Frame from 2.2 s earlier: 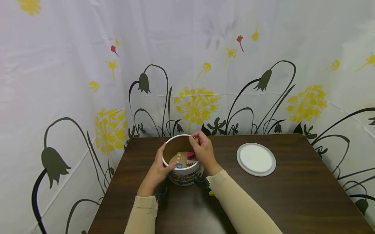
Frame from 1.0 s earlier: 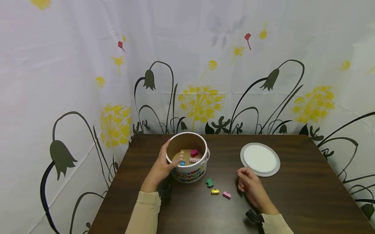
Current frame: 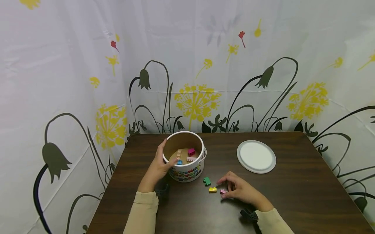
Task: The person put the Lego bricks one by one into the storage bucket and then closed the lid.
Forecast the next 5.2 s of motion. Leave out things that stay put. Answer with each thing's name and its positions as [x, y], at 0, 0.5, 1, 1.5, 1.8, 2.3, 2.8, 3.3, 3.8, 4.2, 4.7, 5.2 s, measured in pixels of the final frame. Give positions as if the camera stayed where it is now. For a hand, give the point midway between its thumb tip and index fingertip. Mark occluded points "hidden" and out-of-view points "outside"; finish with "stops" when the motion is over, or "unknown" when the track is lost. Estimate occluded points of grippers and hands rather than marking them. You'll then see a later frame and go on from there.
light pink Lego brick: [224, 192] [225, 189] [229, 179] [230, 179] [227, 176] [220, 156] [195, 134] [176, 143] [175, 143] hidden hidden hidden
right hand: [212, 188] [213, 187] [218, 178] [221, 175] [218, 175] [212, 153] [189, 130] [167, 137] [167, 137] [166, 136] [172, 130] [182, 152]

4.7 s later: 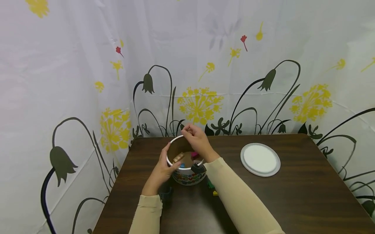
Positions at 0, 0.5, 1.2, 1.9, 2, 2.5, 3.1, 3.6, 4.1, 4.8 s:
green Lego brick: [211, 185] [211, 185] [211, 185] [211, 185] [211, 185] [211, 185] [214, 179] [215, 173] [219, 167] [215, 145]
right hand: [176, 133] [186, 154] [204, 162] [208, 171] [206, 174] [203, 182] [204, 178] [205, 172] [208, 166] [207, 140]

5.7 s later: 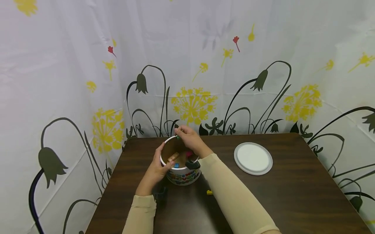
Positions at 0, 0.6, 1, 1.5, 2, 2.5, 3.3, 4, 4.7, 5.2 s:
green Lego brick: [178, 136] [179, 154] [179, 166] stops
yellow Lego brick: [210, 192] [210, 192] [210, 192] [210, 192] [210, 192] [210, 192] [210, 192] [208, 173] [207, 154] [178, 135]
right hand: [169, 132] [173, 128] [173, 131] [174, 139] [185, 154] [205, 167] [200, 192] [203, 176] [200, 149] [172, 131]

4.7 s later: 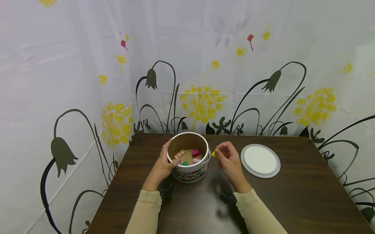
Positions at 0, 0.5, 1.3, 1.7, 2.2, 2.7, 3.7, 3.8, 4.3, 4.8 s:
yellow Lego brick: [214, 153] [186, 133] [182, 159] stops
round white bucket lid: [261, 161] [261, 161] [261, 161] [261, 161] [261, 161] [261, 161] [263, 162] [264, 161] [272, 150] [230, 146]
left hand: [169, 148] [169, 148] [169, 148] [169, 148] [182, 140] [241, 158] [242, 159] [241, 158] [240, 146] [208, 127]
right hand: [208, 148] [180, 128] [181, 130] [183, 134] [214, 141] [277, 150] [274, 162] [274, 162] [286, 148] [239, 140]

